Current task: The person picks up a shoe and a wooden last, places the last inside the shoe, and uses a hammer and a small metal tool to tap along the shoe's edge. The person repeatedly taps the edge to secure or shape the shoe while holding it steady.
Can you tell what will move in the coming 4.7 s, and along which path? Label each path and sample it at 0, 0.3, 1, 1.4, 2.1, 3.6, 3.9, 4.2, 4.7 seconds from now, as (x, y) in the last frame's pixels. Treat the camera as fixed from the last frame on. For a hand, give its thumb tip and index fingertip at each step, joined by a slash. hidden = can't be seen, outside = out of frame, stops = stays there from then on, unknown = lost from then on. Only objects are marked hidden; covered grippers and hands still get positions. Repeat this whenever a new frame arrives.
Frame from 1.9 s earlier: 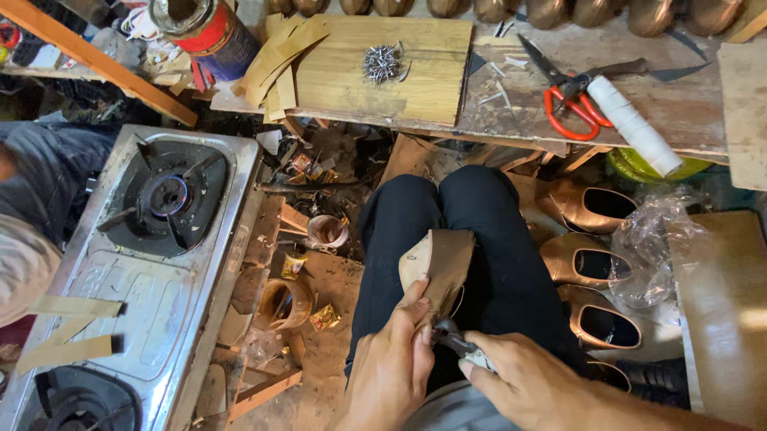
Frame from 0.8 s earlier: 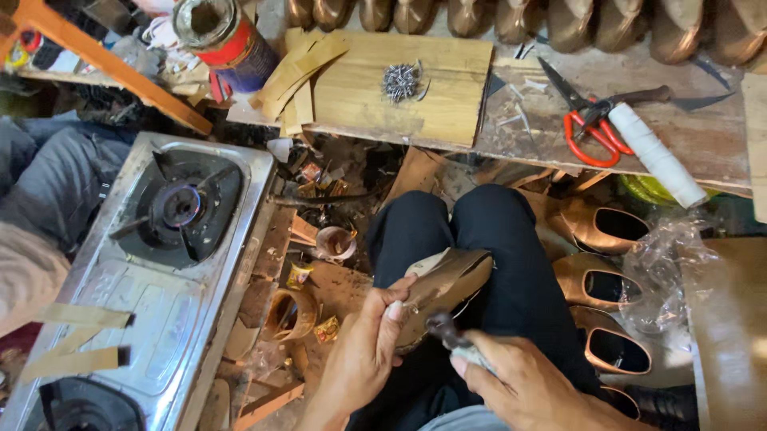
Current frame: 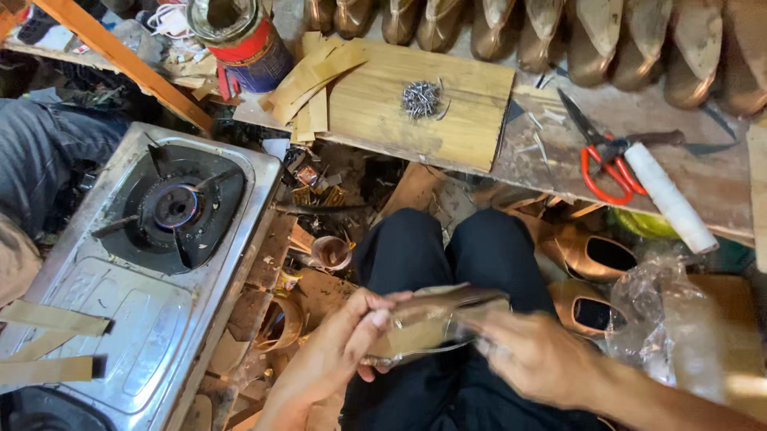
bronze shoe on a last: (434, 323) (436, 346) (449, 325) (478, 328) (472, 328) (478, 322) (476, 323) (475, 321) (475, 355)
pincers with white-wrapped handles: (477, 333) (485, 146) (527, 125) stops
hammer with white-wrapped handle: (663, 189) (663, 189) (667, 186) (669, 184) (725, 373) (604, 245) (554, 253) (545, 276) (586, 346)
left hand: (383, 309)/(392, 313) (394, 331)/(399, 334) (419, 261)/(409, 258) (489, 240)/(489, 237) (456, 228)/(480, 245) (458, 219)/(493, 235) (460, 217)/(491, 228) (463, 211)/(490, 219) (441, 260)/(484, 296)
right hand: (488, 353)/(469, 319) (486, 161)/(488, 156) (581, 151)/(601, 122) (650, 193)/(671, 167) (706, 378)/(676, 357) (553, 284)/(551, 252) (525, 291)/(530, 276) (526, 295)/(538, 285) (551, 367)/(553, 319)

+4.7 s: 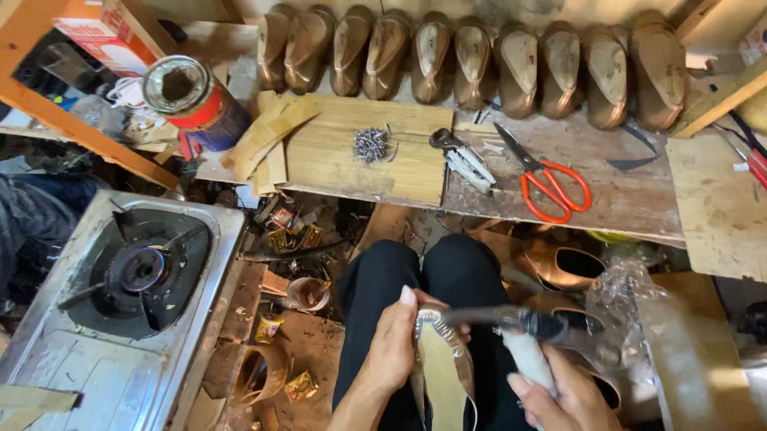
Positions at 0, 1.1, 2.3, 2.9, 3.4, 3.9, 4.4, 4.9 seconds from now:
bronze shoe on a last: (442, 377) (436, 384) (449, 404) (462, 382) (469, 381) (478, 386) (476, 386) (482, 389)
hammer with white-wrapped handle: (527, 357) (630, 206) stops
left hand: (402, 289)/(448, 318) (390, 301)/(433, 315) (408, 311)/(426, 290) (468, 390)/(438, 296) (478, 385)/(450, 292) (491, 377)/(461, 287) (485, 381)/(459, 288) (490, 388)/(474, 295)
right hand: (521, 380)/(521, 332) (599, 223)/(606, 192) outside/(477, 372) (472, 362)/(475, 312) (487, 346)/(483, 324) (514, 341)/(507, 322) (505, 340)/(493, 316) (512, 335)/(502, 322)

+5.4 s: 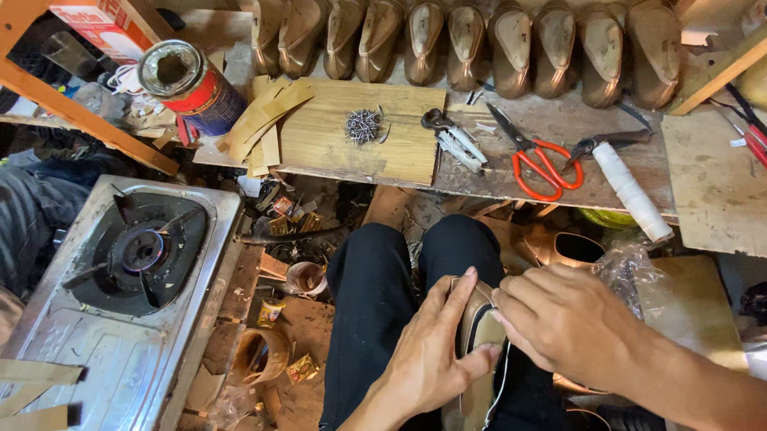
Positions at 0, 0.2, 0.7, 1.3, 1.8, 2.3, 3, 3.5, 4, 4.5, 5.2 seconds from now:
bronze shoe on a last: (477, 365) (481, 364) (482, 368) (427, 332) (420, 328) (419, 326) (458, 336) (429, 332) (423, 326) (421, 321) (437, 332)
pincers with white-wrapped handles: (454, 139) (454, 139) (454, 139) (454, 139) (450, 134) (481, 131) (511, 341) (468, 332) (453, 217) (394, 120) (483, 323)
left hand: (493, 354)/(466, 269) (494, 350)/(467, 267) (495, 361)/(475, 273) (439, 299)/(415, 247) (418, 287)/(401, 245) (419, 286)/(399, 242) (466, 334)/(441, 262) (435, 301)/(409, 245) (428, 293)/(405, 242) (427, 295)/(403, 242) (449, 314)/(423, 253)
right hand: (510, 324)/(503, 299) (515, 329)/(499, 294) (513, 313)/(510, 300) (485, 241)/(489, 230) (474, 162)/(484, 143) (528, 154)/(536, 113) (527, 358)/(502, 352) (463, 339)/(454, 318) (471, 229)/(466, 201) (407, 133)/(411, 133) (498, 338)/(483, 336)

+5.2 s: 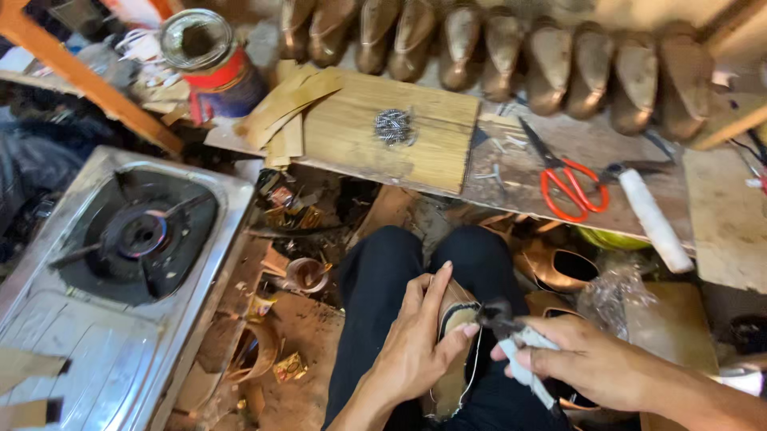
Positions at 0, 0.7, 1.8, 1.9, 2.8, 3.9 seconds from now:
bronze shoe on a last: (454, 347) (496, 363) (449, 346) (452, 347) (451, 342) (462, 357)
pincers with white-wrapped handles: (515, 345) (599, 388) (506, 342) (508, 347) (490, 339) (525, 374)
left hand: (468, 329)/(443, 265) (510, 374)/(492, 300) (455, 331)/(442, 268) (456, 330)/(446, 268) (460, 330)/(451, 267) (458, 342)/(455, 297)
right hand: (516, 357)/(496, 352) (583, 401)/(583, 414) (504, 359)/(486, 309) (506, 361)/(489, 315) (476, 346)/(477, 312) (519, 366)/(492, 359)

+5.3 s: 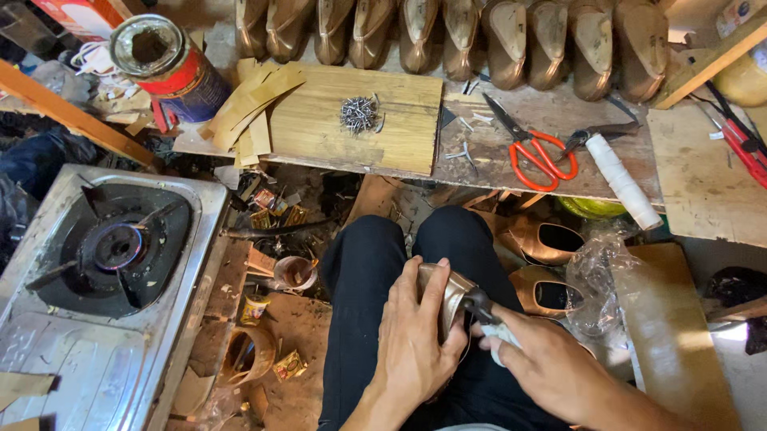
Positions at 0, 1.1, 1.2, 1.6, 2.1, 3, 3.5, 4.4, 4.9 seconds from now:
bronze shoe on a last: (449, 317) (444, 313) (444, 313) (427, 328) (443, 332) (448, 333) (448, 334) (429, 331) (417, 337)
pincers with white-wrapped handles: (494, 326) (478, 306) (477, 307) (504, 313) (478, 301) (480, 305) (481, 309) (450, 326) (452, 310)
left hand: (457, 328)/(441, 261) (450, 318)/(433, 252) (448, 319)/(431, 253) (428, 308)/(413, 256) (448, 337)/(443, 279) (454, 340)/(447, 277) (454, 344)/(454, 280) (419, 365)/(408, 362) (403, 347)/(397, 309)
right hand: (498, 348)/(480, 320) (479, 321)/(474, 297) (478, 323)/(472, 299) (488, 328)/(489, 305) (456, 324)/(467, 272) (457, 328)/(465, 279) (464, 333)/(468, 285) (440, 342)/(435, 296) (436, 335)/(427, 289)

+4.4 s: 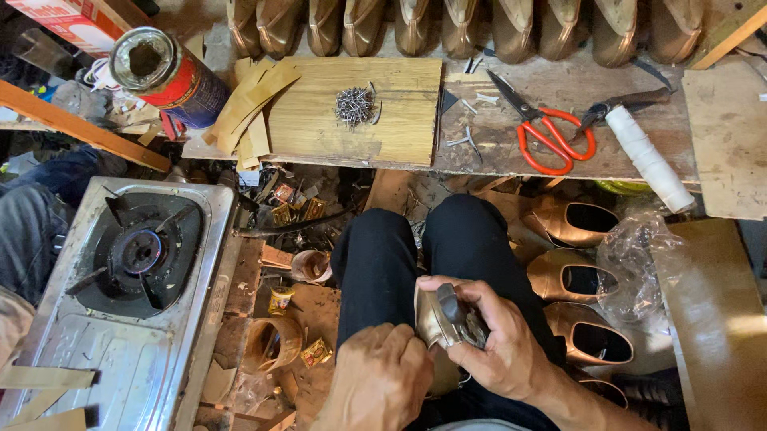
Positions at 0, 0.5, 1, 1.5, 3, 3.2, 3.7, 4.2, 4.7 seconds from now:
bronze shoe on a last: (437, 326) (424, 333) (421, 345) (428, 342) (431, 251) (428, 242) (432, 240) (425, 230) (427, 217)
pincers with white-wrapped handles: (459, 321) (463, 303) (462, 328) (469, 324) (479, 338) (457, 316) (440, 300) (428, 283) (424, 272)
left hand: (428, 360)/(415, 358) (408, 344)/(400, 305) (413, 332)/(405, 300) (411, 333)/(418, 300) (392, 294)/(383, 256) (387, 287)/(379, 249) (393, 291)/(388, 254) (391, 283)/(384, 247) (398, 244)/(400, 219)
right hand: (449, 337)/(443, 290) (445, 329)/(436, 281) (440, 340)/(443, 307) (447, 333)/(452, 301) (469, 351)/(458, 336) (448, 335)/(440, 333) (441, 314)/(429, 295) (441, 298)/(427, 258) (432, 289)/(420, 246)

